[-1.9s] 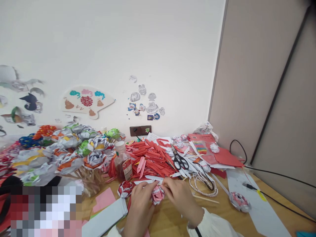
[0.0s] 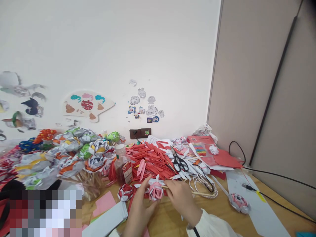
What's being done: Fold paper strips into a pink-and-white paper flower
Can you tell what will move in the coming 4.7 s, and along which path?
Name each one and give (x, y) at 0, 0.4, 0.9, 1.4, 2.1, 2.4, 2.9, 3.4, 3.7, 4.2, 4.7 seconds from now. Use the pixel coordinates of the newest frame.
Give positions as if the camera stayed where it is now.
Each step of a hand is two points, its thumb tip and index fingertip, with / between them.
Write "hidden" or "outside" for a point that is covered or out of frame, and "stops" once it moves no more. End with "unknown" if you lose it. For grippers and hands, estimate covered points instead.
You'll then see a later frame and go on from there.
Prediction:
pink-and-white paper flower: (156, 190) (159, 195) (160, 197) (160, 196) (160, 195) (160, 196) (159, 196) (159, 196) (162, 196) (166, 195) (167, 197)
thin wooden stick: (187, 192) (164, 185) (163, 187) (163, 187) (165, 183) (165, 184) (165, 185) (164, 185) (170, 181) (170, 182) (171, 183)
left hand: (155, 197)/(151, 179) (160, 202)/(159, 186) (159, 204)/(159, 185) (160, 204)/(159, 185) (159, 203)/(159, 185) (158, 202)/(159, 185) (158, 201)/(159, 185) (159, 201)/(158, 184) (159, 204)/(161, 186) (128, 186)/(121, 188) (104, 187)/(102, 193)
right hand: (169, 187)/(163, 185) (166, 185)/(164, 189) (164, 187)/(162, 190) (165, 188)/(163, 191) (164, 186)/(164, 184) (164, 185)/(165, 188) (162, 186)/(165, 189) (164, 188)/(162, 190) (168, 181)/(164, 177) (170, 182)/(166, 183) (171, 184)/(167, 185)

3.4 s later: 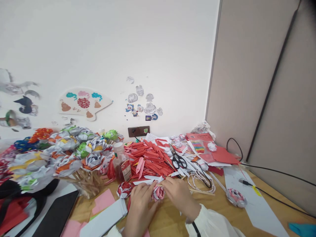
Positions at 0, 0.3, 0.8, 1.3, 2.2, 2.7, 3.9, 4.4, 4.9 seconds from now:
pink-and-white paper flower: (158, 193) (160, 193) (165, 192) (166, 193) (161, 192) (153, 184) (160, 199) (158, 190) (160, 208)
thin wooden stick: (162, 182) (169, 178) (169, 179) (170, 180) (169, 179) (169, 179) (183, 178) stops
left hand: (157, 198)/(157, 182) (157, 200)/(160, 183) (126, 184)/(120, 186) (102, 185)/(101, 191) (161, 198)/(155, 181) (154, 187)/(144, 178) (158, 191)/(160, 189) (153, 187)/(153, 187) (159, 193)/(157, 193)
right hand: (163, 185)/(161, 187) (167, 178)/(162, 175) (169, 179)/(165, 181) (169, 181)/(165, 183) (168, 181)/(162, 174) (170, 179)/(167, 178) (161, 181)/(161, 187) (164, 178)/(164, 178) (159, 193)/(160, 190)

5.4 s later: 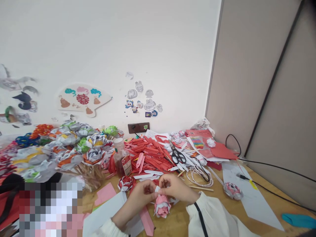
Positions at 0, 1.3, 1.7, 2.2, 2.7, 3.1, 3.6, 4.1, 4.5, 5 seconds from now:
pink-and-white paper flower: (162, 205) (158, 184) (156, 185) (153, 184) (153, 183) (152, 183) (155, 184) (159, 193) (157, 198) (158, 203)
left hand: (161, 194)/(156, 193) (158, 195)/(156, 173) (154, 195)/(159, 176) (152, 190)/(155, 173) (151, 190)/(154, 173) (148, 191)/(153, 173) (152, 197)/(156, 173) (158, 202)/(160, 175) (158, 217)/(162, 181) (158, 189)/(156, 190)
right hand: (158, 193)/(160, 190) (161, 176)/(163, 176) (160, 178)/(160, 179) (162, 174)/(156, 179) (169, 167)/(160, 170) (163, 185)/(152, 177) (162, 173)/(159, 173) (159, 180)/(162, 180) (160, 184)/(161, 183) (158, 189)/(159, 188)

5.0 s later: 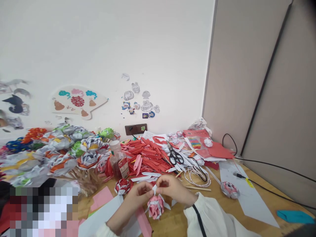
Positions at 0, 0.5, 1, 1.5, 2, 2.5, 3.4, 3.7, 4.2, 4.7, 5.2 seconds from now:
pink-and-white paper flower: (156, 205) (157, 209) (158, 188) (159, 195) (162, 199) (160, 201) (160, 206) (156, 189) (151, 186) (153, 191) (153, 193)
left hand: (156, 191)/(153, 192) (156, 194)/(152, 194) (151, 183)/(146, 186) (153, 186)/(155, 186) (158, 193)/(157, 188) (158, 191)/(154, 189) (160, 194)/(154, 195) (159, 198)/(157, 179) (154, 193)/(150, 174) (155, 196)/(156, 181) (149, 198)/(157, 181)
right hand: (156, 191)/(157, 190) (153, 198)/(155, 192) (161, 176)/(160, 182) (158, 182)/(158, 181) (155, 187)/(156, 183) (154, 187)/(157, 185) (155, 197)/(157, 189) (158, 179)/(163, 178) (157, 179)/(157, 181) stops

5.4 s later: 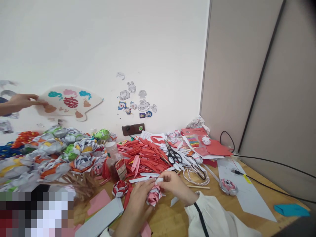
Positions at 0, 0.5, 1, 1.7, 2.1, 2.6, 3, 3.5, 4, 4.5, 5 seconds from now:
pink-and-white paper flower: (154, 195) (151, 194) (150, 196) (146, 192) (152, 192) (153, 195) (152, 196) (153, 198) (151, 196) (148, 194) (154, 194)
left hand: (149, 200)/(157, 184) (148, 199)/(154, 184) (147, 199)/(152, 185) (150, 194)/(147, 181) (154, 200)/(153, 181) (156, 202)/(156, 181) (152, 203)/(154, 186) (154, 205)/(157, 183) (152, 200)/(156, 186) (154, 195)/(150, 185) (156, 202)/(156, 183)
right hand: (156, 184)/(156, 184) (156, 184)/(151, 181) (154, 184)/(149, 186) (154, 184)/(154, 182) (157, 179)/(157, 176) (154, 182)/(153, 180) (153, 184)/(158, 181) (157, 187)/(158, 184) (157, 186)/(151, 188) (154, 183)/(154, 183) (155, 182)/(159, 179)

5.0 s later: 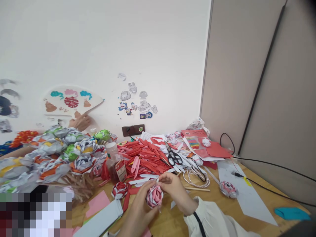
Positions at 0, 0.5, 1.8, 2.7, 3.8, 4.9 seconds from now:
pink-and-white paper flower: (155, 196) (154, 201) (155, 203) (152, 196) (144, 197) (151, 199)
left hand: (156, 204)/(157, 184) (155, 205)/(157, 181) (153, 213)/(161, 195) (151, 207)/(156, 186) (151, 195)/(147, 187) (156, 199)/(153, 190)
right hand: (155, 184)/(159, 180) (155, 187)/(158, 185) (158, 193)/(158, 192) (155, 189)/(155, 185) (156, 186)/(153, 184) (154, 187)/(157, 186)

